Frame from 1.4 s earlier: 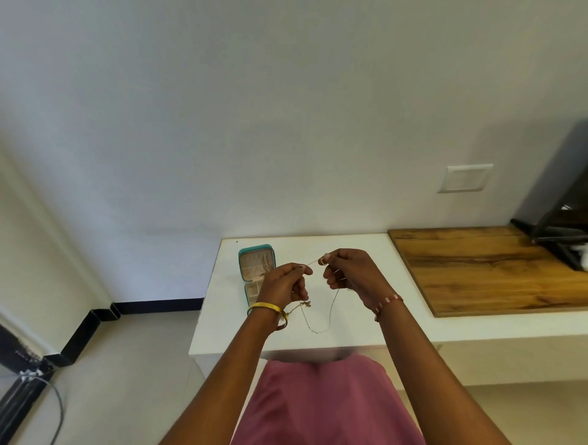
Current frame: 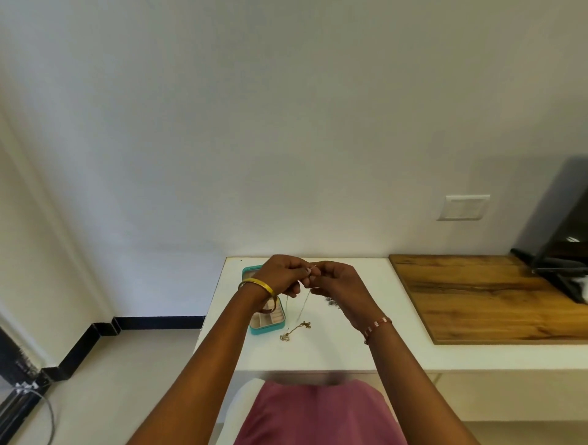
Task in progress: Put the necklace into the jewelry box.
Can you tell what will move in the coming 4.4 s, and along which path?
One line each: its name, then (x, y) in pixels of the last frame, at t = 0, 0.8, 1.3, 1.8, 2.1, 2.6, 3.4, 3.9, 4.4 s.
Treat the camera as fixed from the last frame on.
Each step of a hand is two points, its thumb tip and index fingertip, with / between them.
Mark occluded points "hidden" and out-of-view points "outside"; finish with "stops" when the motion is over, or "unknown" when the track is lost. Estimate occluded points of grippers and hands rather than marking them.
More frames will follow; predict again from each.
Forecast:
gold necklace with round pendant: (298, 307) (301, 320) (298, 316) (299, 318) (300, 314) (297, 296) (303, 312) (306, 311) (299, 308)
left hand: (306, 267)/(315, 270) (293, 268)/(303, 265) (285, 280)/(292, 277) (305, 286)/(311, 283) (301, 288)/(308, 289) (286, 278)/(296, 281) (289, 280)/(298, 281) (289, 277)/(296, 281) (280, 276)/(287, 288)
right hand: (309, 275)/(303, 270) (299, 282)/(300, 287) (320, 256)/(316, 267) (308, 259)/(302, 256) (313, 263)/(310, 258) (313, 293)/(308, 292) (301, 290)/(299, 298) (302, 286)/(296, 297) (300, 286)/(300, 300)

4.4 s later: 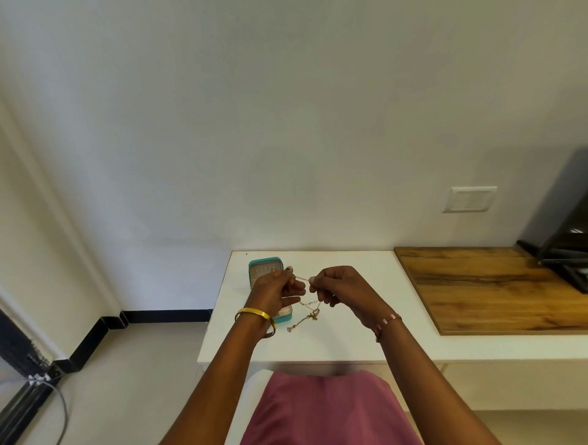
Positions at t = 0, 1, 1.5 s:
gold necklace with round pendant: (309, 299) (303, 303) (288, 298)
left hand: (289, 268)/(296, 280) (289, 284)/(300, 287) (273, 286)/(278, 285)
right hand: (309, 277)/(309, 291) (307, 288)/(305, 293) (291, 282)/(291, 286)

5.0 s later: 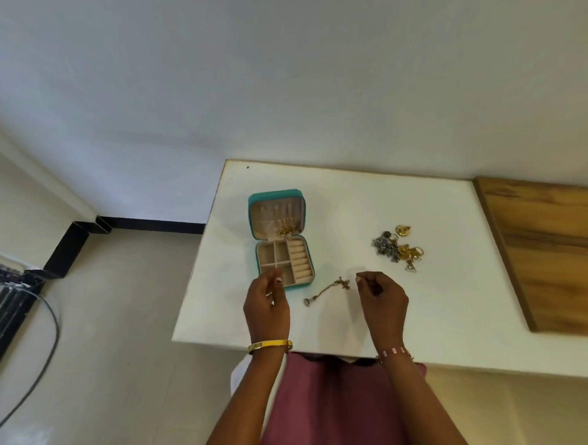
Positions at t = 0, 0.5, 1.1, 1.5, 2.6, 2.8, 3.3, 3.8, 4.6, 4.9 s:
gold necklace with silvery pendant: (326, 289) (334, 286) (362, 295) (407, 350) (478, 339) (481, 341) outside (411, 389) (452, 428) outside
left hand: (275, 278)/(280, 268) (318, 290)/(327, 283) (351, 273)/(362, 259) (404, 279)/(400, 281) (331, 325)/(334, 333) (337, 342)/(366, 346) (394, 327)/(386, 268) (290, 261)/(291, 344) (341, 289)/(370, 295) (404, 330)/(429, 339)
right hand: (360, 278)/(358, 274) (349, 283)/(348, 281) (362, 266)/(362, 268) (410, 263)/(405, 268) outside outside (429, 309)/(368, 306) (509, 307)/(491, 340) outside outside/(533, 254)

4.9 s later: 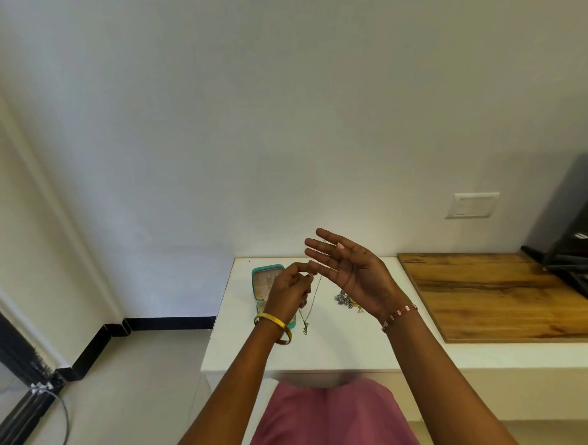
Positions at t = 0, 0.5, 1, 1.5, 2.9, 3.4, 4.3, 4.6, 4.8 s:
gold necklace with silvery pendant: (313, 292) (313, 289) (312, 298) (309, 309) (305, 298) (304, 300) (265, 281) (261, 285) (258, 288)
left hand: (307, 272)/(313, 271) (313, 270)/(321, 284) (306, 275)/(313, 289) (308, 271)/(315, 282) (283, 270)/(286, 283) (287, 283)/(294, 289) (256, 282)/(259, 286) (252, 283)/(245, 275) (258, 286)/(253, 277)
right hand: (333, 246)/(314, 232) (329, 263)/(321, 239) (324, 282)/(320, 259) (313, 293)/(310, 295) (314, 290)/(313, 301) (319, 287)/(312, 292) (268, 266)/(270, 267) (260, 271)/(261, 271) (256, 276)/(256, 278)

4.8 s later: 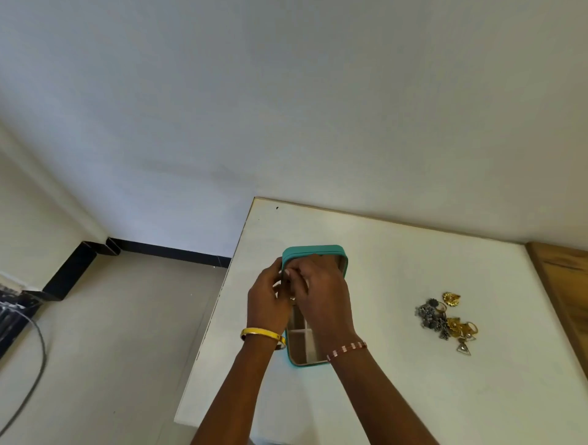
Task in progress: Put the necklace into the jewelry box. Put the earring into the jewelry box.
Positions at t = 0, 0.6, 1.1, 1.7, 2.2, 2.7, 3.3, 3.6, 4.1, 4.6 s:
teal jewelry box: (313, 303) (313, 300) (312, 301) (312, 300) (312, 300) (312, 300) (312, 299) (332, 304) (365, 311) (365, 311)
gold necklace with silvery pendant: (290, 283) (293, 276) (294, 278) (297, 287) (297, 287) (297, 289) (347, 297) stops
left hand: (292, 277)/(283, 255) (286, 279)/(279, 255) (287, 277)/(280, 255) (278, 312)/(271, 291) (284, 319)/(279, 302) (283, 320)/(278, 302) (284, 332)/(281, 309) (303, 333)/(302, 311) (327, 339)/(325, 317) (332, 355)/(330, 332)
right hand: (291, 266)/(290, 266) (299, 256)/(304, 251) (300, 270)/(305, 264) (328, 315)/(328, 310) (296, 320)/(304, 304) (304, 288)/(305, 282) (345, 322)/(347, 311) (360, 333)/(363, 321) (394, 344)/(398, 330) (348, 335)/(357, 334)

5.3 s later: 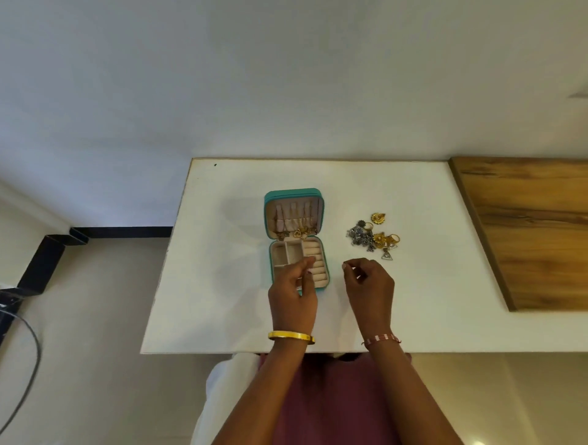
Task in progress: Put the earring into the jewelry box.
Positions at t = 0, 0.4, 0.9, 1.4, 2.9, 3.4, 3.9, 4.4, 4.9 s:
triangular drop earring: (387, 254) (389, 257) (376, 279) hidden (356, 278) (285, 283) (271, 287) (284, 276) hidden
triangular drop earring: (389, 241) (389, 241) (389, 241) (389, 241) (387, 267) (307, 271) (284, 274) (281, 278) hidden
left hand: (306, 268)/(313, 254) (360, 272)/(369, 260) (355, 287)/(363, 276) (350, 288)/(357, 278) (351, 268)/(356, 267) (276, 276)/(279, 270) (262, 280)/(265, 271) (262, 272)/(263, 264) (295, 271)/(304, 266)
right hand: (347, 265)/(346, 264) (392, 257)/(397, 252) (385, 284)/(384, 281) (368, 278)/(367, 274) (395, 268)/(392, 264) (304, 273)/(308, 271) (290, 267)/(291, 262) (292, 274)/(290, 273) (324, 262)/(321, 257)

